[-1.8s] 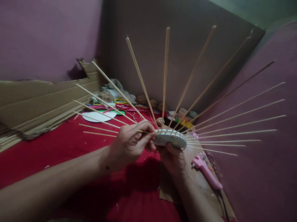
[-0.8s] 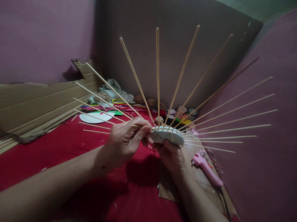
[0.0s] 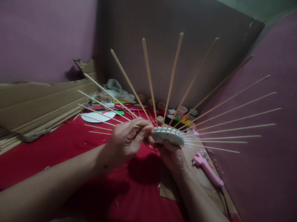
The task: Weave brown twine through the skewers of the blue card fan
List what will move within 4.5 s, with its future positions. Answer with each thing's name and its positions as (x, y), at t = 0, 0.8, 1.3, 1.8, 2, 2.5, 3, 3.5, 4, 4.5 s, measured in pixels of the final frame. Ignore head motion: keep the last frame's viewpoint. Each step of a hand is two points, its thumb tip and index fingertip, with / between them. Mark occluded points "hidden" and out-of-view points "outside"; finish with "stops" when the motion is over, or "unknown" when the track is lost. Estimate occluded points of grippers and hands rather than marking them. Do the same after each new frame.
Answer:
blue card fan with wooden skewers: (168, 136) (168, 137) (168, 133) (171, 131) stops
short wooden stick: (141, 127) (144, 130) (137, 121) (142, 126) (142, 126) (143, 128) (143, 127) (142, 126) (143, 127) (141, 125)
left hand: (151, 130)/(156, 131) (152, 133)/(157, 136) (148, 123)/(152, 125) (149, 129)/(153, 130) (150, 129)/(154, 128) (151, 129)/(154, 130) (150, 128)/(154, 130) (149, 129)/(152, 130) (151, 129)/(154, 133) (148, 125)/(151, 129)
right hand: (164, 140)/(162, 133) (163, 142)/(160, 135) (168, 137)/(167, 132) (177, 134)/(173, 131) stops

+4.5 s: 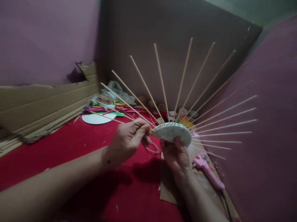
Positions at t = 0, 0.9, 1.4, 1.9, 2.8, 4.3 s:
blue card fan with wooden skewers: (172, 133) (170, 138) (169, 140) (166, 141) stops
short wooden stick: (142, 126) (143, 140) (145, 142) (148, 143) (142, 144) (143, 136)
left hand: (149, 126)/(152, 130) (156, 141)/(167, 136) (157, 144)/(168, 138) (158, 144)/(166, 142) (155, 144)/(167, 139) (153, 138)/(163, 134)
right hand: (177, 136)/(174, 131) (164, 143)/(162, 137) (162, 144)/(159, 138) (158, 146)/(157, 140) (158, 144)/(155, 138) (161, 140)/(156, 135)

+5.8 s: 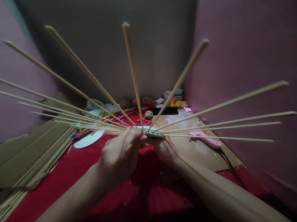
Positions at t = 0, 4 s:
blue card fan with wooden skewers: (148, 131) (150, 126)
left hand: (142, 138)/(147, 135) (154, 141)/(161, 135)
right hand: (143, 134)/(142, 139) (149, 130)/(148, 137)

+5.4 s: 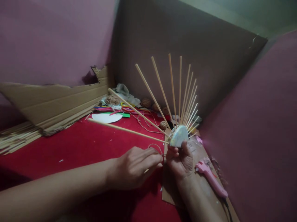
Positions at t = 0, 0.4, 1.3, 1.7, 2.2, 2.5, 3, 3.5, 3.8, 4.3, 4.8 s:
short wooden stick: (148, 170) (144, 155) (144, 144) (136, 139) (142, 154) (145, 152) (144, 145) (143, 145) (143, 145) (141, 140) (137, 132)
left hand: (158, 165)/(164, 163) (154, 152)/(164, 145) (154, 145)/(159, 145) (148, 143)/(157, 138) (153, 154)/(162, 148) (153, 152)/(160, 147) (150, 148)/(158, 145) (150, 146)/(158, 141) (150, 147)/(157, 142) (150, 144)/(156, 144) (148, 132)/(150, 136)
right hand: (184, 142)/(179, 138) (182, 141)/(177, 137) (179, 141)/(176, 139) (181, 139)/(177, 137) (182, 141)/(176, 134) (181, 142)/(177, 135) (179, 142)/(178, 135) (179, 142)/(177, 136) (179, 142)/(176, 135) (177, 142)/(179, 134) (178, 140)/(175, 136)

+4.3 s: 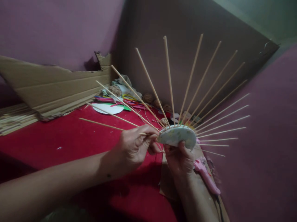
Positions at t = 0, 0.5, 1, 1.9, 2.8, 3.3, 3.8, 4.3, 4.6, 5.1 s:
blue card fan with wooden skewers: (177, 136) (178, 132) (179, 132) (174, 128) (165, 119) (165, 120) (163, 122) (163, 121) (163, 121) (164, 124)
brown twine: (159, 150) (159, 150) (159, 150) (176, 151) (180, 150) (180, 151) (179, 152) (180, 152) (178, 151) (182, 153)
short wooden stick: (147, 134) (142, 125) (138, 116) (99, 117) stops
left hand: (156, 139)/(162, 139) (155, 126)/(156, 131) (142, 121)/(143, 123) (171, 131)/(167, 129) (164, 125)/(168, 126) (159, 127)/(165, 128) (156, 128)/(162, 128) (160, 127)/(165, 128) (160, 126)/(165, 128) (163, 128)/(167, 130)
right hand: (181, 140)/(182, 132) (182, 138)/(178, 133) (181, 137)/(181, 134) (175, 136)/(175, 142) (179, 135)/(173, 136) (177, 138)/(174, 142) (175, 140)/(174, 145) (176, 140)/(172, 146) (174, 142)/(171, 145) (180, 139)/(179, 133)

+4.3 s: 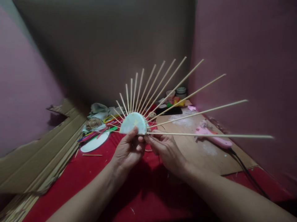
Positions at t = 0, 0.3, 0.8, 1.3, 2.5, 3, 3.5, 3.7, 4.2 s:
blue card fan with wooden skewers: (134, 123) (133, 124) (136, 126) (144, 128) (141, 109) (145, 111) (165, 99) (172, 94) (171, 95)
brown twine: (148, 147) (147, 148) (149, 147) (150, 149) (107, 165) (116, 159) (119, 139) (122, 136) (125, 136)
left hand: (137, 130)/(138, 129) (136, 129)/(138, 129) (138, 130)/(141, 129) (146, 129)/(151, 135) (124, 126)/(131, 126) (129, 129)/(135, 128) (117, 119)/(119, 123) (118, 120)/(118, 125) (119, 125)/(122, 126)
right hand: (146, 136)/(146, 144) (146, 138)/(147, 143) (152, 131)/(152, 124) (154, 120)/(144, 130) (143, 111)/(142, 107) (144, 112)/(146, 107) (156, 106)/(157, 99) (163, 104)/(167, 95) (164, 101)/(168, 91)

